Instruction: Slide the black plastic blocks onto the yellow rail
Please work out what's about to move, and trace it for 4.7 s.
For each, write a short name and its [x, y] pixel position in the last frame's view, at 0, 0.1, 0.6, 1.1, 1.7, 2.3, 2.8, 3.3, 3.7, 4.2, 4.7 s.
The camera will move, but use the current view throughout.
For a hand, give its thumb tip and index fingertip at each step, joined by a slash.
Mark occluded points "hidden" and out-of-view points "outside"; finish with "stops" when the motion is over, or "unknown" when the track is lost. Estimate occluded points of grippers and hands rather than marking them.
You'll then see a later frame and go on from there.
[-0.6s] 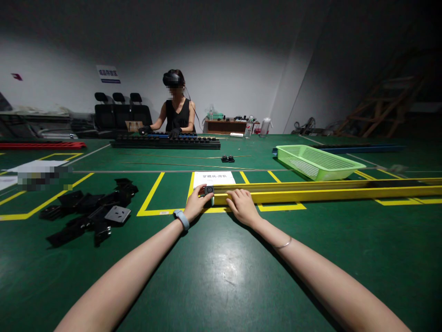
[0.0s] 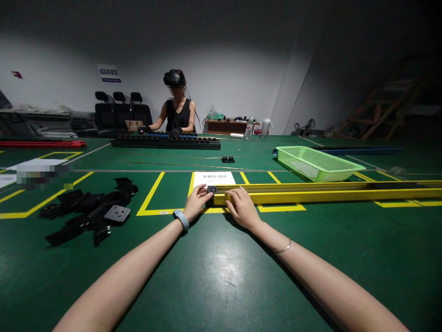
black plastic socket block: [211, 190] [212, 190] [216, 189] [218, 189] [226, 189] [235, 188] [235, 187] [236, 186] [236, 186] [236, 186] hidden
pile of black plastic blocks: [94, 210] [94, 210] [94, 210] [94, 210] [94, 210] [94, 210] [94, 210] [94, 210] [99, 205] [140, 203] [158, 199]
left hand: [213, 194]/[208, 186] [213, 194]/[209, 186] [215, 198]/[213, 187] [215, 198]/[214, 189] [215, 198]/[216, 190] [210, 192]/[212, 188] [133, 170]/[131, 169] [24, 200]/[41, 191] [85, 169]/[97, 175] [149, 168]/[155, 172] [173, 145]/[177, 148]
right hand: [228, 202]/[225, 194] [226, 204]/[222, 195] [223, 210]/[218, 195] [223, 211]/[218, 195] [223, 211]/[218, 195] [226, 205]/[224, 194] [231, 200]/[228, 193] stops

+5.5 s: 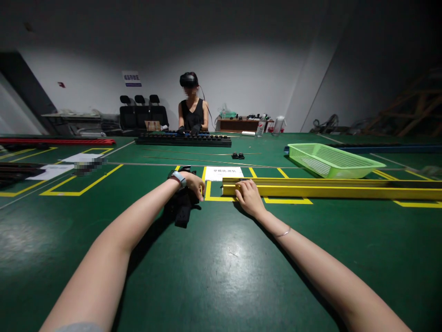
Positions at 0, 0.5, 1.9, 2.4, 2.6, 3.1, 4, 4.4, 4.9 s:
gray-faced plastic socket block: hidden [217, 178] hidden [219, 181] [219, 181] [219, 182] [224, 181] [227, 180] [228, 180]
left hand: [201, 201]/[202, 197] [219, 176]/[217, 173] unknown
right hand: [238, 191]/[236, 185] [238, 191]/[236, 185] [237, 191]/[235, 184] [238, 190]/[238, 184] [238, 190]/[237, 184] [237, 190]/[237, 184] [235, 192]/[234, 184] [232, 197]/[228, 184] [231, 197]/[228, 184]

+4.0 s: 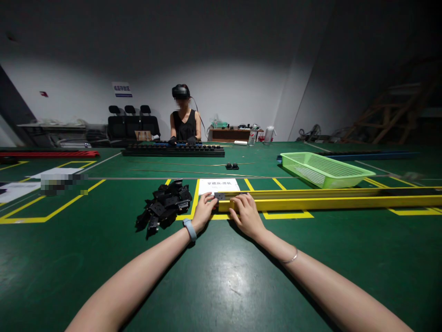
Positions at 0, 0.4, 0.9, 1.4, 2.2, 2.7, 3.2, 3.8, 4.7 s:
gray-faced plastic socket block: [219, 196] [223, 196] [224, 196] [231, 195] [237, 195] stops
left hand: [217, 199]/[214, 193] [218, 201]/[216, 195] [218, 200]/[215, 194] [219, 204]/[219, 196] [196, 199]/[194, 186] [205, 198]/[210, 189] [210, 195]/[210, 195] [208, 195]/[208, 193] [212, 196]/[212, 193]

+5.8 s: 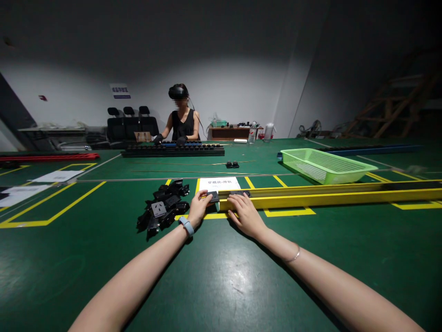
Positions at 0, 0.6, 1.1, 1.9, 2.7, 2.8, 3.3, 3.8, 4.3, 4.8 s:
black plastic socket block: [247, 193] [247, 193] [247, 193] [247, 193] [247, 193] [247, 193] [251, 193] [252, 193] [256, 194] [260, 194]
gray-faced plastic socket block: [237, 193] [237, 193] [237, 193] [237, 193] [237, 193] [237, 193] [242, 193] [244, 193] [248, 194] [252, 194]
gray-faced plastic socket block: [213, 197] [213, 197] [213, 197] [215, 197] [224, 194] [226, 194] [233, 193] [235, 193] [239, 193] [243, 193]
left hand: [212, 195]/[209, 191] [212, 195]/[210, 190] [212, 195]/[211, 191] [214, 195]/[213, 190] [220, 202]/[220, 193] [222, 204]/[221, 193] [224, 210]/[224, 194] [223, 208]/[226, 201] [221, 206]/[224, 201] [198, 198]/[202, 193]

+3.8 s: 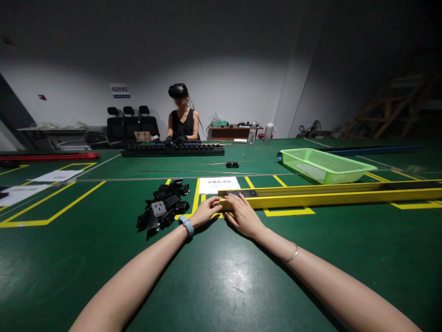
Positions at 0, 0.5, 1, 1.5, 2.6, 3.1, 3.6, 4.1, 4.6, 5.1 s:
black plastic socket block: [252, 193] [256, 193] [260, 193] [263, 192] [266, 193] [266, 193] [270, 193] stops
gray-faced plastic socket block: [244, 193] [247, 193] [252, 193] [255, 192] hidden hidden [261, 192] stops
gray-faced plastic socket block: [235, 193] [239, 192] [243, 192] hidden hidden hidden hidden [253, 193] stops
black plastic socket block: hidden hidden hidden hidden [196, 194] [198, 194] [208, 195] [214, 197] stops
left hand: [223, 207]/[225, 200] [221, 206]/[223, 201] [198, 197]/[202, 193] [192, 196]/[187, 188] [199, 196]/[197, 193] [203, 201]/[195, 189] [212, 200]/[208, 187] [215, 202]/[210, 192] stops
right hand: [228, 213]/[224, 200] [232, 210]/[227, 200] [236, 210]/[231, 200] [238, 209]/[234, 198] [242, 205]/[237, 194] [242, 204]/[237, 194] [245, 203]/[241, 193] [240, 211]/[233, 199] stops

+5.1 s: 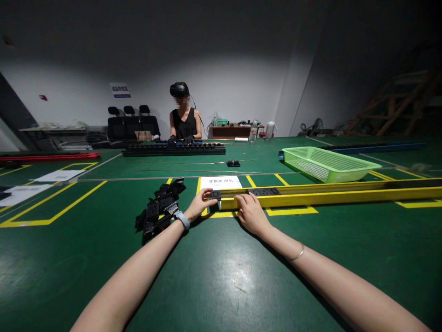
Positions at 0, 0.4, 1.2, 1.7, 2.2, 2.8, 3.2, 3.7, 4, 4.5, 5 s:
black plastic socket block: [215, 196] [216, 195] [215, 195] [216, 196] [221, 194] [224, 194] [224, 194] [233, 192] [234, 192] [238, 193] [245, 193]
left hand: [216, 201]/[214, 190] [217, 202]/[215, 191] [217, 202]/[216, 190] [217, 202]/[215, 189] [218, 202]/[216, 189] [219, 204]/[216, 188] [218, 201]/[215, 188] [220, 204]/[221, 192] [222, 207]/[225, 197] [226, 208]/[225, 204] [229, 204]/[224, 205]

